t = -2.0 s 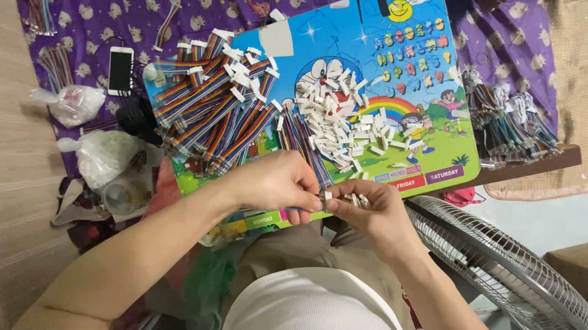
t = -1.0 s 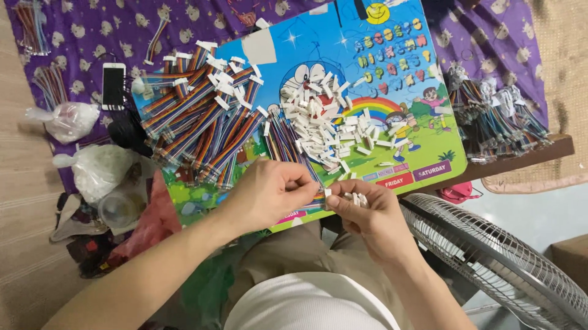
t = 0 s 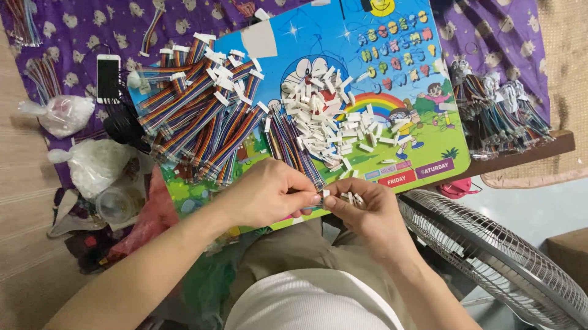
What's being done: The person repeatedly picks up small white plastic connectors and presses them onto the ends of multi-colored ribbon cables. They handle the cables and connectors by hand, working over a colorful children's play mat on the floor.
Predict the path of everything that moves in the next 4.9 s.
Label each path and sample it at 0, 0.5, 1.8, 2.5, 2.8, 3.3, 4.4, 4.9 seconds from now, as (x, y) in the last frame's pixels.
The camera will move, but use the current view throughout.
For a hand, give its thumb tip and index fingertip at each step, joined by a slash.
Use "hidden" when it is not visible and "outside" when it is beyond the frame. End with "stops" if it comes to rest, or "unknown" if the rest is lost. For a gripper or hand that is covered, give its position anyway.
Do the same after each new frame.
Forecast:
rainbow ribbon cable: (274, 211) (268, 201) hidden hidden hidden hidden hidden hidden
rainbow ribbon cable: hidden hidden hidden (297, 150) (323, 164) (309, 150) (311, 230) (302, 233)
handful of white plastic connectors: (353, 198) (349, 191) (334, 191) (345, 201) (342, 204) (337, 210) (370, 196) (365, 199)
left hand: (312, 197)/(314, 210) (306, 193)/(299, 207) (315, 170)/(314, 173) (317, 187)/(317, 178) (307, 197)/(303, 177) (316, 192)/(316, 195) (342, 206)/(348, 201) (340, 209)/(346, 204)
right hand: (327, 202)/(327, 199) (321, 191)/(320, 188) (337, 155)/(317, 172) (338, 170)/(331, 189) (327, 190)/(329, 202) (310, 203)/(315, 211) (345, 183)/(339, 191) (336, 188)/(332, 189)

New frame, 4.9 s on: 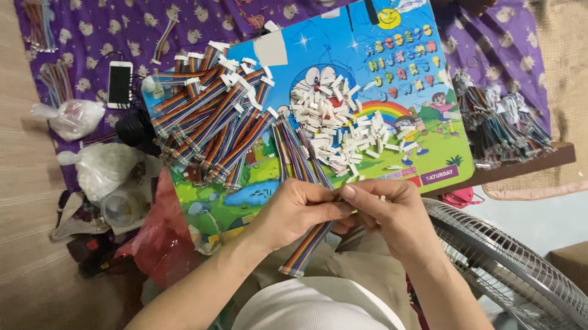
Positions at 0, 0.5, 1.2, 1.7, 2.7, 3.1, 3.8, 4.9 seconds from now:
rainbow ribbon cable: (312, 237) (302, 216) (301, 222) (296, 228) (277, 221) (277, 221) (277, 219) (276, 214)
handful of white plastic connectors: (375, 204) (368, 203) (353, 207) (359, 206) (370, 206) (367, 205) (368, 202) (353, 208)
small white plastic connector: hidden hidden (333, 201) (329, 213) (340, 214) (338, 215) (338, 212) (327, 205)
left hand: (350, 212)/(355, 208) (331, 188)/(334, 196) (335, 224)/(336, 231) (328, 235)/(335, 235) (319, 219)/(321, 225) (321, 222)/(320, 226) (319, 219)/(319, 225) (314, 211)/(305, 227)
right hand: (346, 192)/(341, 193) (366, 178)/(342, 167) (329, 199)/(328, 194) (330, 222)/(324, 213) (345, 219)/(337, 205) (345, 221)/(337, 208) (339, 219)/(338, 211) (327, 212)/(331, 211)

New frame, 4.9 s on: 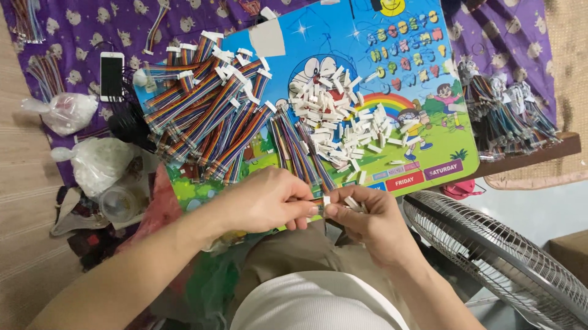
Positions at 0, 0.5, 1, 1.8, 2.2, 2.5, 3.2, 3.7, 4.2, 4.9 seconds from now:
rainbow ribbon cable: (274, 211) (270, 212) (243, 145) hidden hidden hidden hidden hidden hidden hidden
rainbow ribbon cable: hidden hidden hidden (301, 152) (315, 152) (318, 163) (339, 154) (337, 168) (326, 228) (312, 214)
handful of white plastic connectors: (354, 204) (350, 202) (359, 184) hidden hidden hidden (369, 206) (377, 218) (378, 211) (381, 201)
small white plastic connector: (326, 201) (322, 199) (268, 108) hidden hidden hidden hidden hidden hidden hidden
left hand: (313, 209)/(304, 225) (304, 206)/(308, 219) (256, 148)/(264, 140) (326, 191)/(323, 182) (325, 186)/(327, 191) (323, 154)/(332, 160) (354, 195)/(365, 199) (343, 153)/(351, 161) (375, 185)/(358, 205) (353, 202)/(358, 205)
right hand: (326, 208)/(330, 207) (324, 209)/(325, 203) (347, 185)/(341, 182) (325, 175)/(324, 193) (330, 200)/(332, 207) (330, 205)/(338, 215) (346, 205)/(351, 217) (350, 219)/(355, 231) (369, 178)/(356, 176) (380, 176)/(360, 169)

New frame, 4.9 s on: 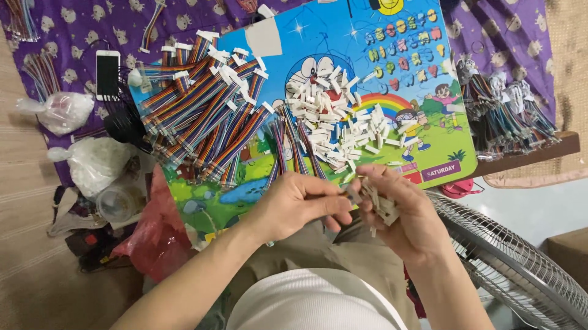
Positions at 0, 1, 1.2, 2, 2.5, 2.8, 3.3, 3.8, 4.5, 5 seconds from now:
rainbow ribbon cable: (308, 215) (313, 207) (308, 212) (300, 224) (301, 216) (302, 213) (303, 220) (302, 218) (298, 208) (292, 202)
handful of white plastic connectors: (378, 202) (381, 209) (385, 208) (386, 214) (387, 212) (386, 211) (387, 210) (382, 210) (373, 208) (367, 202)
small white plastic connector: hidden (359, 207) (359, 205) (358, 217) (357, 212) (359, 209) (360, 212) (356, 199) (349, 198) (341, 193)
left hand: (350, 203)/(354, 206) (348, 208)/(350, 207) (344, 219)/(343, 225) (342, 226)/(342, 231) (340, 220)/(342, 223) (343, 215)/(346, 219) (344, 225)/(346, 230) (347, 211)/(345, 218) (335, 199)/(334, 216) (327, 201)/(323, 212)
right hand: (377, 176)/(358, 169) (357, 209)/(352, 200) (361, 208)/(354, 199) (361, 225)/(357, 211) (357, 218)/(352, 206) (360, 215)/(358, 205) (360, 219)/(358, 209) (355, 205)/(355, 200) (346, 203)/(347, 200) (338, 198)/(338, 194)

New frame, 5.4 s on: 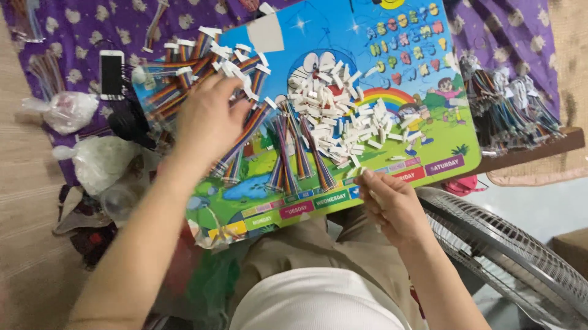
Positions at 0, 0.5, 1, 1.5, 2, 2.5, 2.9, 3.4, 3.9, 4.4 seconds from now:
rainbow ribbon cable: (225, 115) (234, 145) stops
rainbow ribbon cable: (286, 154) (286, 154) (299, 157) (315, 173) (317, 195) (323, 229) (325, 234) (321, 234) (321, 236) (315, 235)
handful of white plastic connectors: hidden hidden hidden hidden hidden (389, 220) hidden hidden hidden (377, 222)
small white plastic connector: (310, 163) (274, 132) stops
left hand: (246, 106)/(240, 90) (291, 172)/(286, 179) (310, 182)/(303, 193) (330, 184)/(330, 197) (324, 151)/(332, 155) (363, 197)/(345, 217) (358, 207)/(345, 220) (359, 208)/(355, 214) (354, 207)/(355, 208) (350, 207)/(350, 208)
right hand: (367, 173)/(359, 183) (317, 192)/(314, 190) (315, 200)/(315, 210) (324, 215)/(330, 225) (340, 225)/(327, 223) (370, 184)/(354, 183) (368, 180)/(355, 204) (357, 181)/(363, 212) (346, 178)/(350, 199) (345, 181)/(355, 202)

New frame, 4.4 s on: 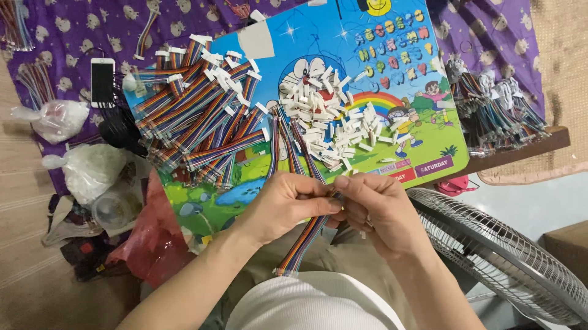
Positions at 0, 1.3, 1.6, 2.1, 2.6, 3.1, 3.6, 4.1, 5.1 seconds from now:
rainbow ribbon cable: (307, 235) (307, 234) (307, 237) (296, 215) (299, 222) (291, 208) (287, 209) (274, 223) (273, 221)
handful of white plastic connectors: (367, 220) (373, 221) (366, 214) (357, 204) (354, 208) (345, 218) (349, 214) (364, 223) (368, 225)
small white plastic connector: hidden hidden hidden hidden hidden (330, 199) (332, 201) (331, 204) (332, 211)
left hand: (341, 205)/(341, 207) (341, 206)/(337, 211) (346, 207)/(346, 209) (326, 187)/(331, 195) (331, 202)/(336, 202) (318, 201)/(325, 205) (320, 205)/(321, 215) (319, 219)/(317, 228) (321, 216)/(316, 228)
right hand: (335, 180)/(345, 201) (360, 178)/(351, 206) (337, 181)/(331, 192) (361, 182)/(337, 170) (340, 181)/(340, 166) (330, 198)/(320, 190) (332, 198)/(322, 200) (336, 210)/(327, 201) (341, 214)/(333, 202)

